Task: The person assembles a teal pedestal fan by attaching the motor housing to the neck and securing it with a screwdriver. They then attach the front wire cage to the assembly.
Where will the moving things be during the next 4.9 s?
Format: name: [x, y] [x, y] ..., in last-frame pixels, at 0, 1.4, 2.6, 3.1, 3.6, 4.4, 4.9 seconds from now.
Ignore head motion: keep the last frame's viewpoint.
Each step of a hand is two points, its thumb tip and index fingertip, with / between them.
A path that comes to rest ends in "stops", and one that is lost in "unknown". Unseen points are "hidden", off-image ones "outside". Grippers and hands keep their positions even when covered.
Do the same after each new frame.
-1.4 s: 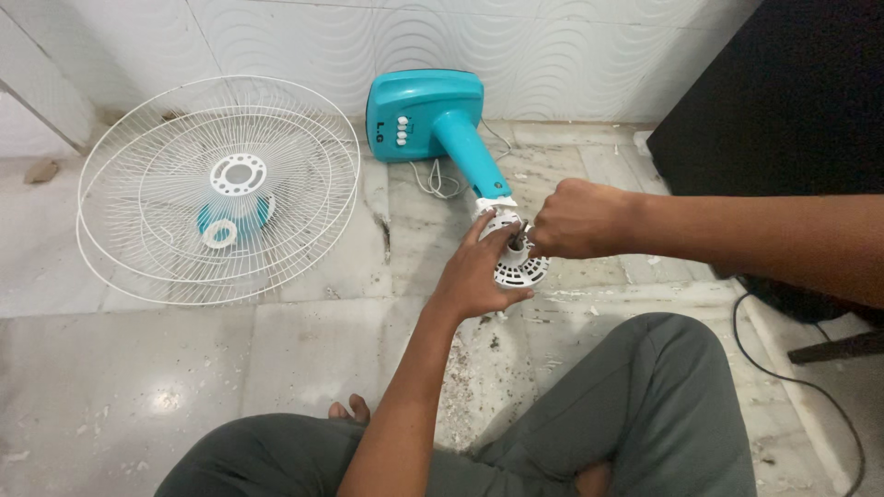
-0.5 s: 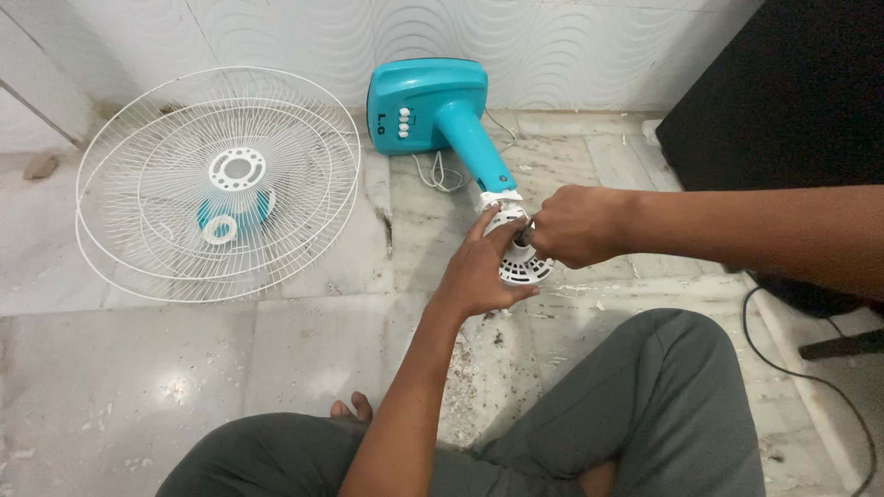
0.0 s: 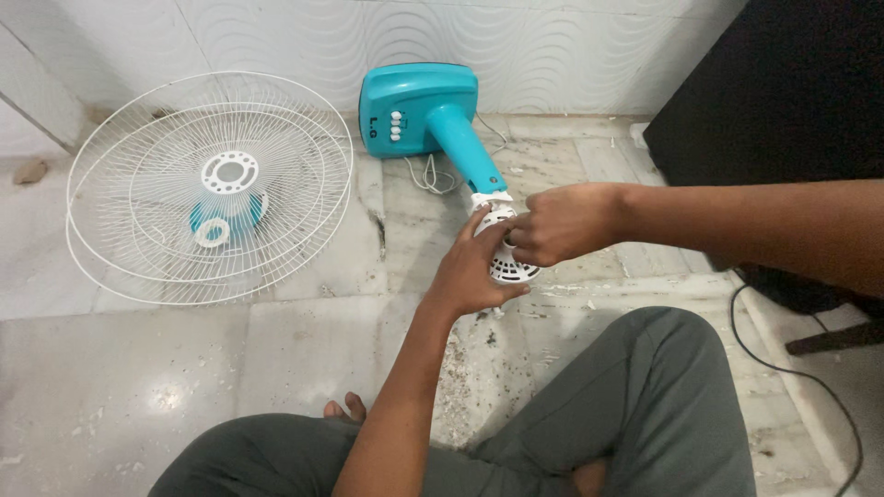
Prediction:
teal fan body with white motor housing: [463, 152] [462, 154] [478, 145] [489, 144] stops
yellow-handled screwdriver: hidden hidden [615, 244] [659, 225] [658, 220] [641, 219] [589, 253]
left hand: [526, 292]/[513, 222] [525, 293]/[511, 226] [529, 292]/[481, 206] [523, 295]/[489, 220] [526, 295]/[490, 221] [551, 295]/[502, 221] [545, 296]/[494, 216]
right hand: [544, 242]/[540, 235] [540, 247]/[545, 243] [607, 250]/[613, 247] [645, 229]/[645, 227] [643, 227]/[644, 229] [609, 204]/[610, 199] [553, 244]/[548, 228]

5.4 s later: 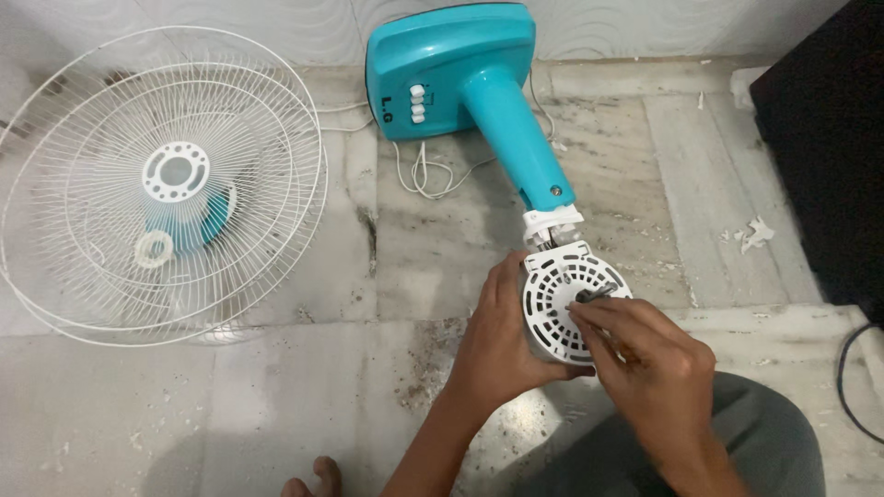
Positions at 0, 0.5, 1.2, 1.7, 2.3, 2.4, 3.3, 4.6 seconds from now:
teal fan body with white motor housing: [514, 141] [510, 132] [507, 133] [509, 147] [500, 150] [500, 150] [492, 152] [497, 158]
yellow-handled screwdriver: [628, 353] [619, 360] [604, 359] [640, 337] [603, 323] [588, 327] [568, 312] [548, 309]
left hand: [591, 374]/[532, 251] [592, 359]/[526, 245] [592, 366]/[526, 248] [590, 375]/[522, 246] [592, 376]/[510, 243] stops
right hand: [581, 324]/[579, 301] [574, 331]/[575, 302] [587, 346]/[561, 311] [591, 322]/[608, 302] [613, 344]/[612, 322] [616, 340]/[599, 319] [609, 323]/[584, 310] [592, 301]/[564, 286]

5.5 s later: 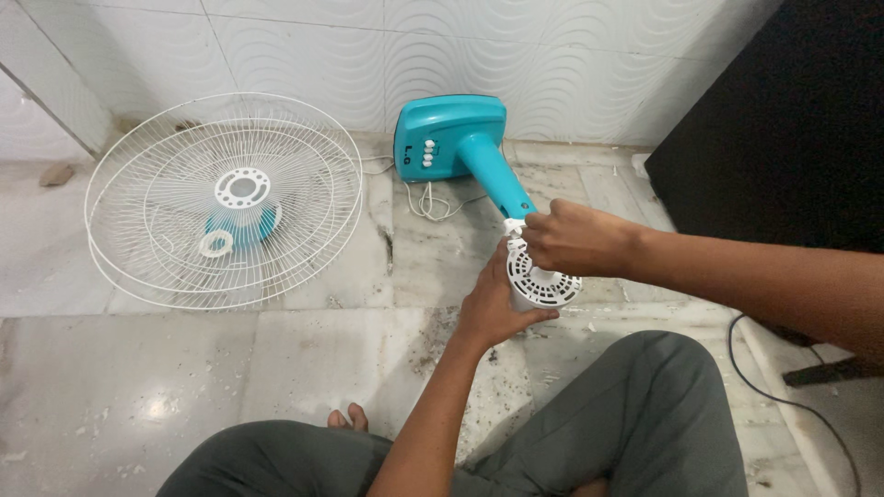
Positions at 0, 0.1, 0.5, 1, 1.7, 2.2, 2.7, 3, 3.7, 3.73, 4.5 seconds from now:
right hand: [554, 254]/[561, 244] [551, 255]/[559, 242] [553, 254]/[543, 245] [547, 257]/[516, 243] [556, 257]/[573, 248] [552, 254]/[549, 249] [551, 264]/[541, 252] [547, 261]/[545, 254] [552, 263]/[540, 254] [553, 263]/[543, 255] [546, 277]/[547, 261]

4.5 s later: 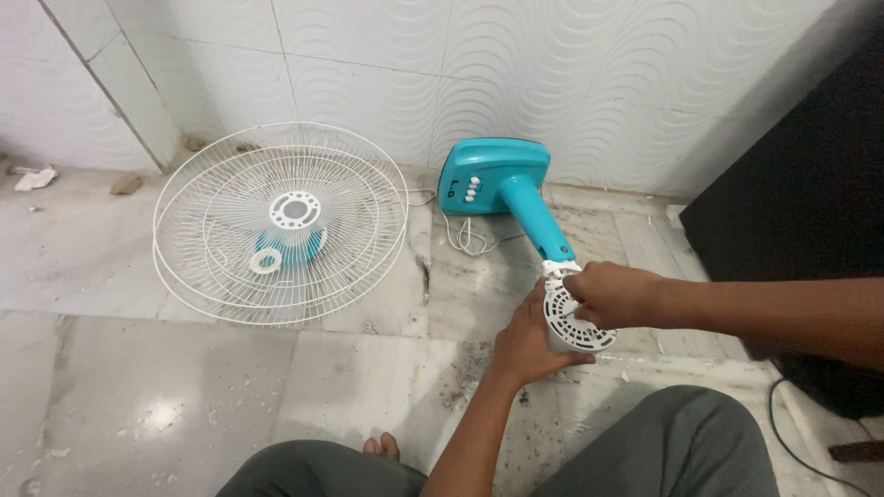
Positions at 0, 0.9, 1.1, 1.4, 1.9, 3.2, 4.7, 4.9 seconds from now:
teal fan body with white motor housing: [533, 217] [531, 217] [531, 218] [530, 218] [529, 218] [534, 217] [614, 247] [612, 255]
yellow-handled screwdriver: [575, 309] [574, 312] [575, 312] hidden hidden [638, 307] [631, 294] [612, 309]
left hand: [595, 367]/[539, 277] [595, 365]/[537, 275] [596, 366]/[537, 278] [598, 365]/[539, 276] [594, 365]/[537, 274] [612, 364]/[563, 310] [636, 361]/[574, 306] [610, 349]/[568, 296]
right hand: [581, 317]/[582, 302] [594, 319]/[604, 316] [594, 322]/[605, 310] [593, 316]/[588, 301] [580, 319]/[589, 312] [625, 291]/[617, 303] [618, 261]/[614, 279] [618, 265]/[606, 277]

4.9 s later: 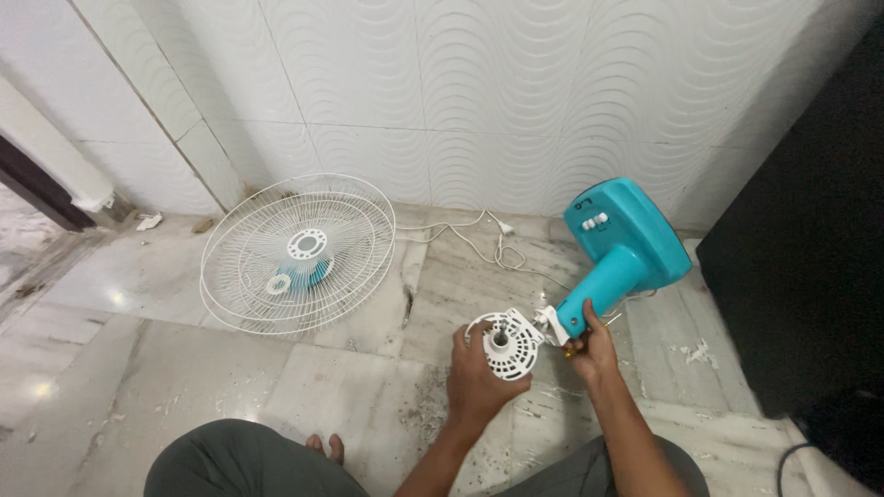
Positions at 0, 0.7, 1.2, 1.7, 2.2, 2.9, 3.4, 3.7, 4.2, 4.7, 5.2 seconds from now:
teal fan body with white motor housing: [599, 290] [594, 315] [595, 321] [596, 318] [586, 321] [575, 321] [565, 326] stops
yellow-handled screwdriver: [583, 344] [547, 341] [549, 352] [548, 350] [545, 351] hidden hidden hidden hidden hidden [549, 396]
white wire cage with ring hub: [305, 246] [305, 246] [305, 246] [305, 246] [305, 246] [305, 246] [305, 246] [300, 250] [307, 243] [309, 211] [430, 257]
left hand: [528, 375]/[490, 322] [448, 361]/[451, 301] [454, 352]/[460, 290] [456, 354]/[453, 288] [459, 350]/[455, 283] [450, 365]/[439, 276] [328, 292]/[279, 280] [281, 307]/[251, 330] [284, 300]/[258, 322] [261, 298]/[252, 284] [266, 290]/[296, 274]
right hand: [587, 298]/[578, 311] [547, 336]/[553, 301] [550, 339]/[555, 326] [563, 308]/[556, 321] [553, 313]/[540, 323] [546, 378]/[559, 350] [532, 366]/[541, 358] [529, 362]/[534, 358] [526, 362]/[529, 360] [530, 356]/[534, 354] [608, 316]/[556, 299]

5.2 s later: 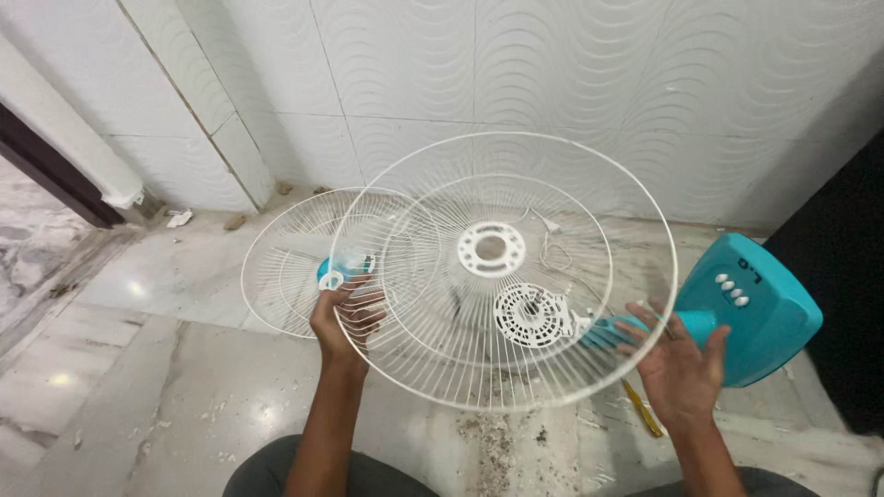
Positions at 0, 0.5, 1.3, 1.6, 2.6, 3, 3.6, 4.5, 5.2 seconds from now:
white wire cage with ring hub: [493, 254] [537, 306] [529, 316] [526, 322] [529, 321] [530, 324] [527, 321] [531, 318] [528, 312]
left hand: [340, 293]/[367, 275] [376, 291]/[401, 291] [393, 292]/[406, 288] [406, 304]/[413, 315] [399, 281]/[406, 280] [398, 295]/[405, 293] [393, 305]/[402, 308] [395, 327]/[392, 270] [396, 319]/[393, 261]
right hand: [728, 327]/[652, 304] [727, 321]/[690, 293] [698, 311]/[659, 294] [681, 313]/[653, 306] [684, 337]/[685, 317] [687, 327]/[684, 307] [673, 321]/[671, 301] [671, 339]/[675, 306] [659, 335]/[660, 332]

